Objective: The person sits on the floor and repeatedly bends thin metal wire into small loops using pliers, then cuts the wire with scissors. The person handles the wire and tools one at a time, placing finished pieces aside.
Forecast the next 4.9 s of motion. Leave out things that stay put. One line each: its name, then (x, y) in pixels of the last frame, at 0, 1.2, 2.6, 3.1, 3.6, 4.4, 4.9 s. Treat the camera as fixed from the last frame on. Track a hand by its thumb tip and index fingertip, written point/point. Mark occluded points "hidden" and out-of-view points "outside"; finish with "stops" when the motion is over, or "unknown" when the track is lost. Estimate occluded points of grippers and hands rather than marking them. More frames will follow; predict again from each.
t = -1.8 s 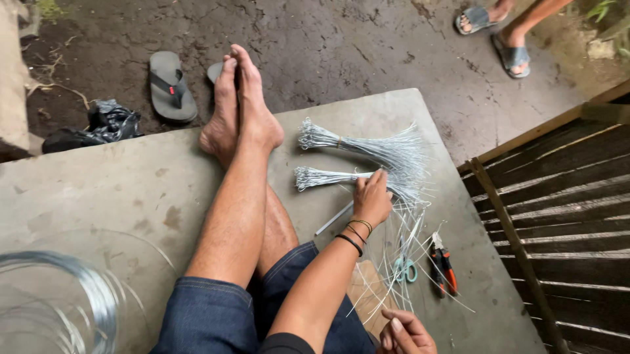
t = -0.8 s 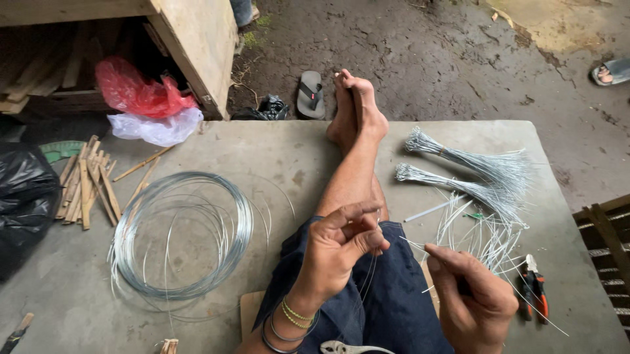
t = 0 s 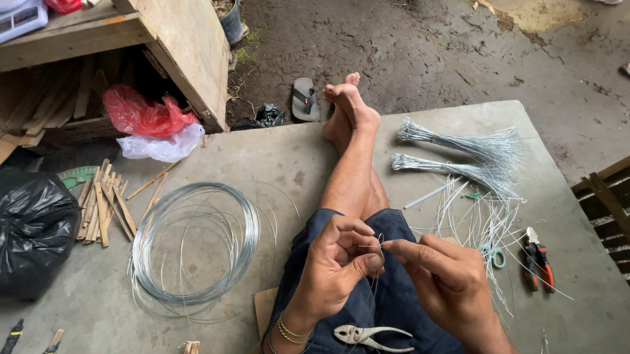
short metal wire piece: (382, 244) (364, 215) (363, 264) (364, 264) (367, 258) (365, 272) (358, 268)
left hand: (378, 257)/(370, 236) (368, 225)/(357, 222) (358, 253)/(354, 249) (362, 258)/(357, 244) (362, 259)/(358, 250) (363, 267)/(357, 270) (353, 280)/(355, 271)
right hand: (400, 258)/(391, 241) (376, 237)/(376, 227) (369, 270)/(366, 266) (366, 265)/(365, 266) (367, 267)/(368, 269) (371, 279)/(374, 280) (373, 273)/(375, 278)

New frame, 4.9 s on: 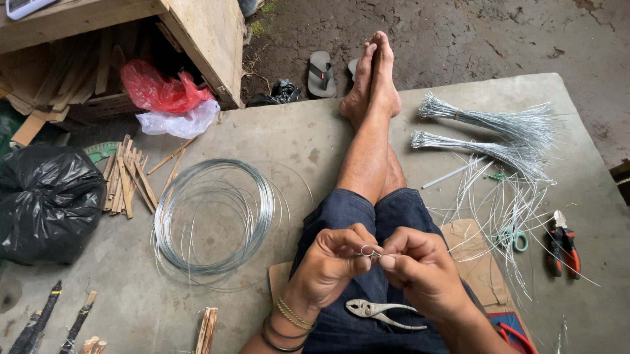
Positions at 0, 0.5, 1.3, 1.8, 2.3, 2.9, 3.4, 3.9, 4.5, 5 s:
silver slip-joint pliers: (377, 311) (377, 311) (377, 311) (377, 311) (377, 311) (377, 311) (377, 311) (377, 311) (368, 308) (404, 268)
short metal wire piece: (373, 253) (367, 249) (368, 269) (378, 259) (367, 259) (358, 249) (369, 260) (374, 270) (364, 204) (384, 230)
left hand: (367, 264)/(370, 256) (370, 251)/(370, 252) (372, 275)/(368, 269) (367, 270)/(372, 263) (373, 265)/(368, 267) (348, 254)/(350, 254) (362, 262)/(363, 263) (366, 270)/(364, 270) (328, 222)/(334, 231) (347, 238)/(347, 246)
right hand: (389, 258)/(391, 264) (376, 262)/(379, 262) (382, 284)/(387, 288) (391, 265)/(396, 270) (379, 275)/(384, 278) (371, 256)/(370, 247) (376, 264)/(389, 267) (382, 276)/(400, 274) (385, 331)/(370, 298) (395, 287)/(390, 267)

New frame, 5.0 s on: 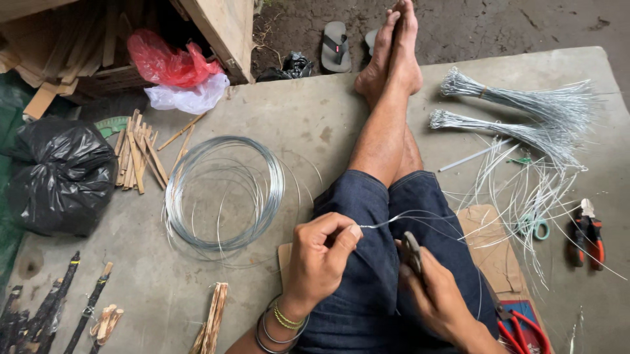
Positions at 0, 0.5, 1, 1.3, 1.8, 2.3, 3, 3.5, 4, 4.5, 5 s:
silver slip-joint pliers: (413, 256) (384, 257) (390, 263) (397, 272) (399, 275) (400, 282) (400, 283) (399, 282) (393, 277) (380, 302) (401, 349)
short metal wire piece: (396, 218) (411, 233) (400, 236) (417, 245) (427, 254) (437, 268) (427, 266) (420, 258) (409, 245) (398, 242) (400, 267)
long fine wire strand: (479, 290) (485, 302) (449, 271) hidden hidden hidden hidden hidden (430, 263) (426, 268) (433, 274)
left hand: (357, 225)/(356, 234) (372, 243)/(373, 250) (381, 262)/(379, 263) (375, 267)/(390, 287) (389, 283)/(386, 288) (390, 293)/(383, 294) (389, 285)/(378, 291) (387, 279)/(376, 285) (382, 268)/(372, 275) (371, 259)/(365, 264) (385, 271)/(377, 275)
right hand: (403, 274)/(399, 254) (373, 260)/(376, 240) (379, 262)/(380, 257) (382, 257)/(388, 252) (383, 256)/(390, 243) (387, 267)/(391, 245) (383, 284)/(384, 282) (383, 286)/(384, 273) (378, 290)/(378, 284) (384, 318)/(392, 306) (422, 274)/(422, 254)

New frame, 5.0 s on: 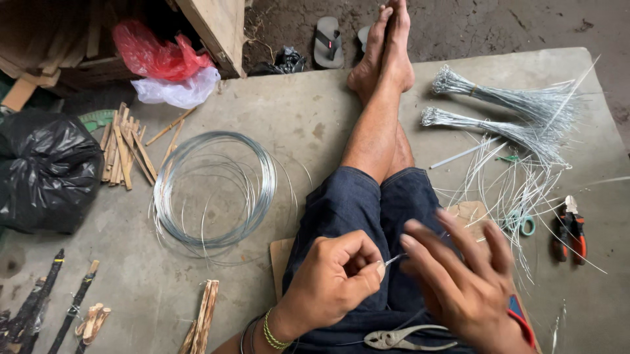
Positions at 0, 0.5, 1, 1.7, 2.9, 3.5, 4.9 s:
short metal wire piece: (396, 259) (375, 240) (362, 220) (447, 195) (497, 132) (494, 137) (419, 125)
long fine wire strand: (428, 266) (437, 272) (445, 279) (436, 293) hidden (388, 295) (374, 282)
left hand: (380, 263)/(372, 267) (368, 229)/(370, 233) (349, 208)/(356, 203) (456, 210)/(453, 210) (419, 224)/(426, 227) (431, 239)/(436, 243) (401, 207)/(405, 211)
right hand: (417, 266)/(418, 246) (381, 254)/(370, 243) (375, 231)/(365, 222) (461, 201)/(464, 192) outside/(609, 17) outside/(589, 15) outside/(530, 332)

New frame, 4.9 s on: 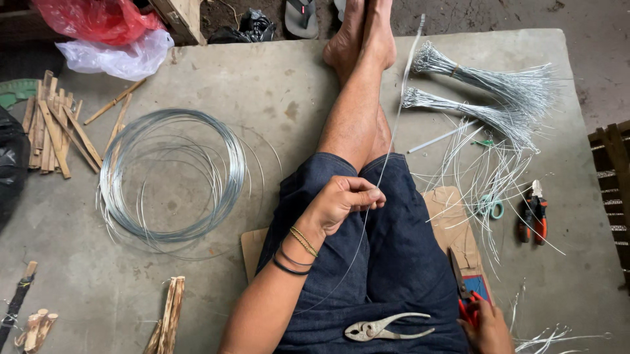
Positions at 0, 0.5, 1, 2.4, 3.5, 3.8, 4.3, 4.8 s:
red-handled scissors: (467, 297) (503, 315) (422, 275) (397, 251) (476, 281) (471, 301) (465, 302) (465, 302)
short metal wire piece: (400, 106) (408, 111) (417, 114) (414, 132) (398, 141) (426, 147) (433, 198) (604, 342)
long fine wire strand: (348, 270) (355, 272) (362, 278) (365, 277) (354, 273) (358, 279) (365, 286) (342, 282)
left hand: (377, 193)/(380, 197) (381, 203)/(385, 207) (387, 213)/(393, 217) (391, 213)/(396, 218) (393, 211)/(398, 218) (399, 225)/(404, 231) (406, 238)/(410, 247) (368, 191)/(381, 233)
right hand: (456, 319)/(473, 298) (489, 324)/(487, 303) (425, 297)/(421, 277) (399, 273)/(396, 259) (457, 281)/(474, 280) (459, 308)/(476, 299) (432, 208)/(429, 192) outside/(542, 351)

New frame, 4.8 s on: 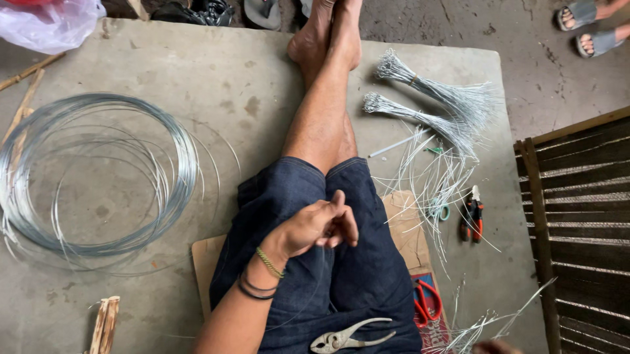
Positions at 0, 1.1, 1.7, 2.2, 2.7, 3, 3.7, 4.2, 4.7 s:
short metal wire piece: hidden (445, 163) (464, 185) (455, 180) (341, 195) (316, 190) outside (357, 215) (367, 215)
long fine wire strand: (317, 290) (326, 267) (324, 270) (321, 269) (316, 273) (308, 269) (312, 242) (317, 207) (368, 208)
left hand: (340, 193)/(352, 236) (348, 200)/(352, 218) (346, 199)/(353, 216) (344, 199)/(350, 214) (338, 199)/(352, 194) (331, 190)/(345, 198) (55, 233)/(69, 185) (308, 216)/(318, 204) (359, 231)/(359, 207)
right hand: (475, 330)/(477, 324) (438, 167)/(443, 171) (461, 185)/(463, 182) (466, 172)/(457, 170) (360, 216)/(357, 203) (352, 244)/(357, 230) (442, 227)/(436, 210) (381, 230)/(381, 215) (392, 234)/(399, 209)

